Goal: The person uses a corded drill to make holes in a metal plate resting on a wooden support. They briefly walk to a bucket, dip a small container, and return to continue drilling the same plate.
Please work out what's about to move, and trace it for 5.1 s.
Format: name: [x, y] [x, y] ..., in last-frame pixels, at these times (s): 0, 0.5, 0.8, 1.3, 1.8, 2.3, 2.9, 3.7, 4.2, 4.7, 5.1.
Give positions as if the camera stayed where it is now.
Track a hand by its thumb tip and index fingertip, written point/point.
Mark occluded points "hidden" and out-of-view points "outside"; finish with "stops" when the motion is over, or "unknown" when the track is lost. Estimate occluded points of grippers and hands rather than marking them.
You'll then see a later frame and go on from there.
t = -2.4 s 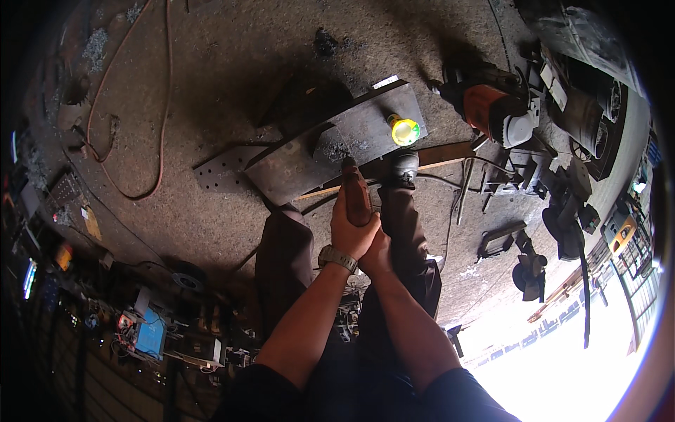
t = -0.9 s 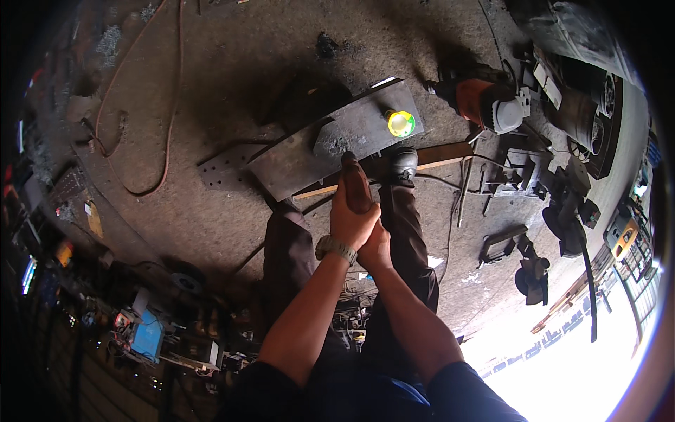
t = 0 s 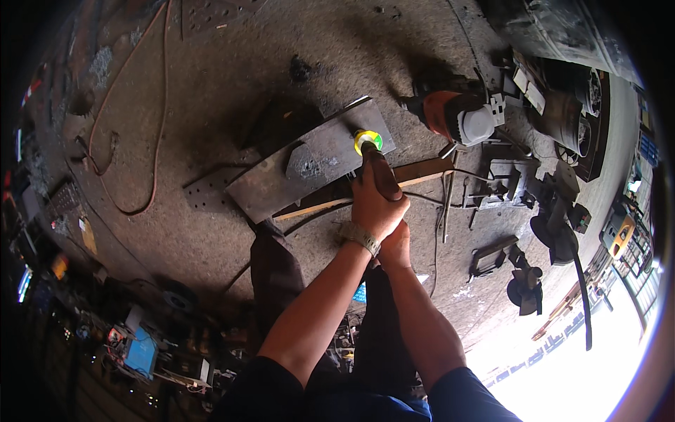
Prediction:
red corded hand drill: [381, 173] [341, 219] [330, 217] [326, 209] stops
left hand: [399, 197]/[370, 160] [360, 241]/[330, 208] [348, 237]/[319, 208] [344, 227]/[317, 200] [345, 222]/[314, 194] [344, 222]/[315, 193] [343, 222]/[312, 196] stops
right hand: [367, 226]/[380, 207] [331, 268]/[347, 245] [321, 262]/[337, 241] [319, 252]/[335, 234] stops

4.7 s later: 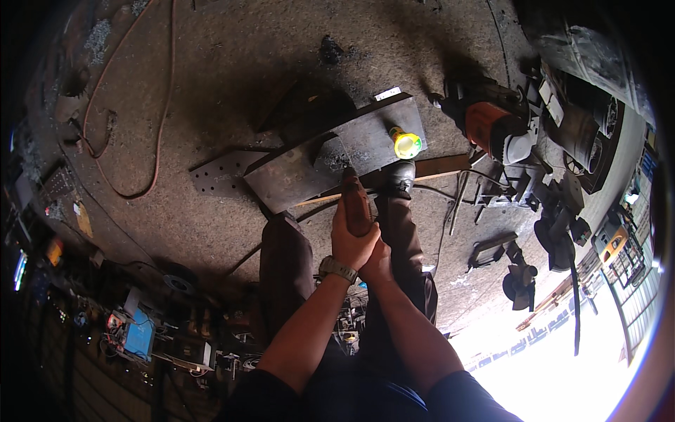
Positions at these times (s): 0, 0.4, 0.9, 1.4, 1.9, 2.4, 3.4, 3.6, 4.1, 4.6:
red corded hand drill: [355, 205] [356, 205] [356, 205] [355, 205] [354, 204] [389, 228] [427, 189] [421, 223] [366, 215] [364, 209]
left hand: [374, 224]/[342, 197] [374, 224]/[343, 197] [373, 223]/[343, 196] [374, 224]/[343, 197] [375, 222]/[343, 195] [409, 253]/[382, 217] [444, 216]/[417, 177] [435, 250]/[408, 208] [386, 235]/[359, 207] [386, 229]/[359, 200]
right hand: [350, 248]/[363, 230] [349, 248]/[363, 229] [350, 248]/[363, 228] [351, 249]/[363, 231] [349, 247]/[365, 229] [375, 277]/[393, 252] [409, 235]/[417, 220] [409, 264]/[413, 244] [357, 260]/[373, 239] [356, 253]/[369, 237]

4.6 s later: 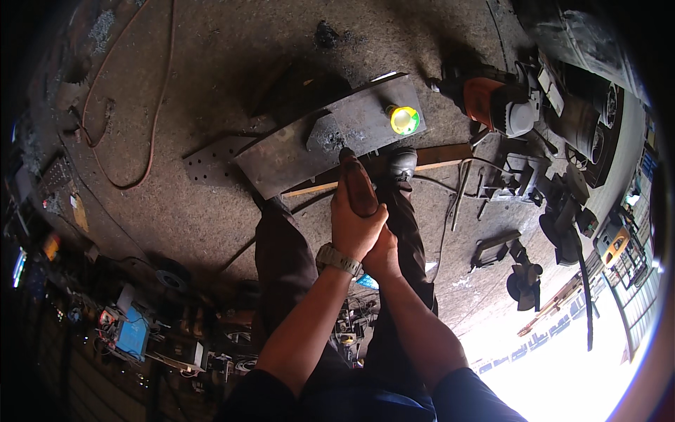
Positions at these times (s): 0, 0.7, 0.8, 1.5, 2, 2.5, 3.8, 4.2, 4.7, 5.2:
left hand: [384, 205]/[353, 175] [377, 196]/[345, 169] [377, 196]/[345, 169] [376, 198]/[338, 170] stops

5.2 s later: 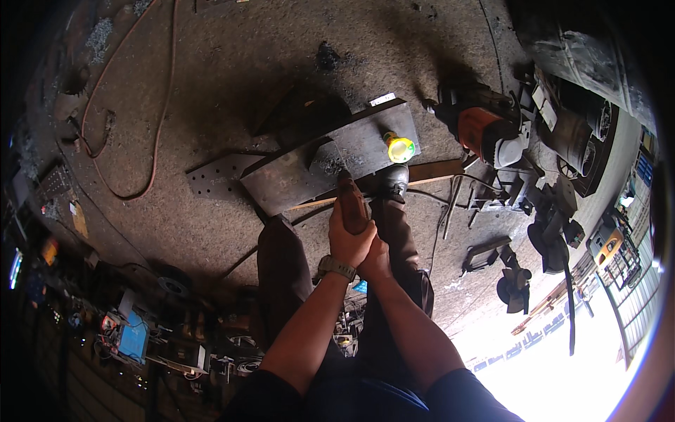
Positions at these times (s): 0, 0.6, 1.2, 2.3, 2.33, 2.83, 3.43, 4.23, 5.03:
red corded hand drill: [351, 205] [351, 204] [352, 204] [352, 209] [353, 206] [375, 238] [353, 240] [417, 206] [403, 243]
left hand: [370, 222]/[337, 198] [370, 222]/[336, 198] [372, 221]/[338, 197] [373, 226]/[340, 201] [373, 226]/[340, 201] [389, 260]/[372, 229] [366, 256]/[351, 235] [435, 239]/[410, 195] [423, 275]/[398, 232]
right hand: [347, 249]/[362, 232] [346, 249]/[361, 232] [348, 247]/[362, 231] [348, 251]/[363, 233] [348, 251]/[363, 233] [357, 280]/[370, 263] [342, 273]/[354, 260] [390, 256]/[408, 233] [382, 292]/[399, 271]

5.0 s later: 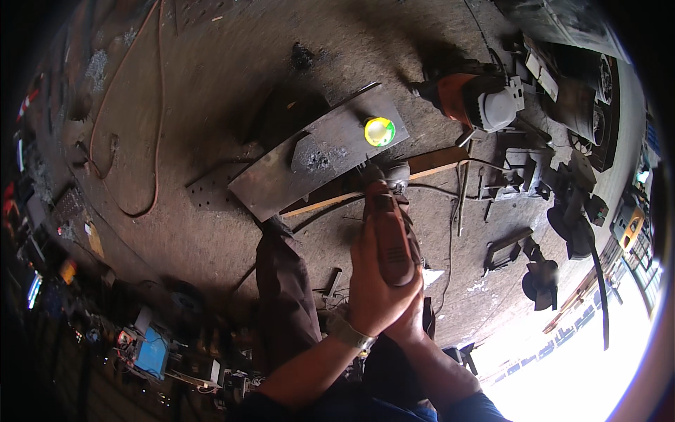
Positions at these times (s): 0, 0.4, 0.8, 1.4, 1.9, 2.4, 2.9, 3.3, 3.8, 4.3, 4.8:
red corded hand drill: [388, 232] [343, 217] [338, 208] [336, 199] stops
left hand: [413, 268]/[373, 217] [364, 239]/[333, 209] [360, 230]/[329, 199] [358, 218]/[330, 193] [355, 210]/[327, 185] [357, 214]/[323, 185] stops
right hand: [371, 292]/[390, 267] [337, 272]/[350, 245] [333, 262]/[347, 238] [333, 249]/[347, 226] [330, 242]/[345, 221] [331, 243]/[346, 226] unknown

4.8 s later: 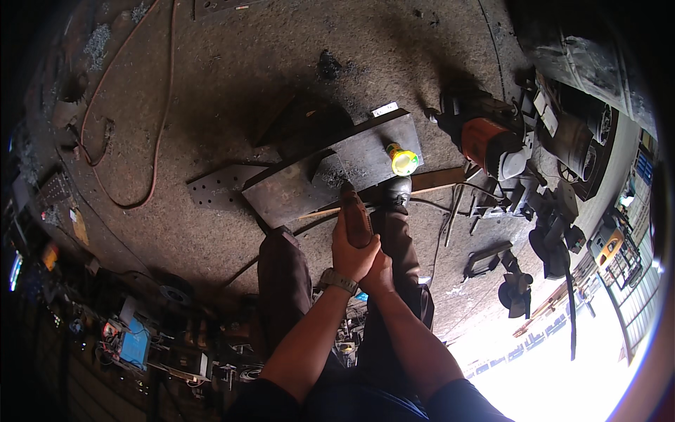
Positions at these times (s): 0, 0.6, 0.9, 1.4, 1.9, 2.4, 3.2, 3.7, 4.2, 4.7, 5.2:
red corded hand drill: [355, 216] [355, 217] [355, 217] [355, 217] [355, 217] [355, 217] [354, 216] [354, 216] [354, 215] [368, 242] [346, 250]
right hand: [349, 261]/[363, 247] [350, 261]/[363, 246] [349, 261]/[362, 246] [349, 261]/[363, 246] [349, 262]/[362, 247] [349, 262]/[362, 246] [348, 262]/[363, 246] [349, 260]/[363, 244] [351, 259]/[364, 243] [354, 288]/[372, 268] [336, 284]/[347, 270]

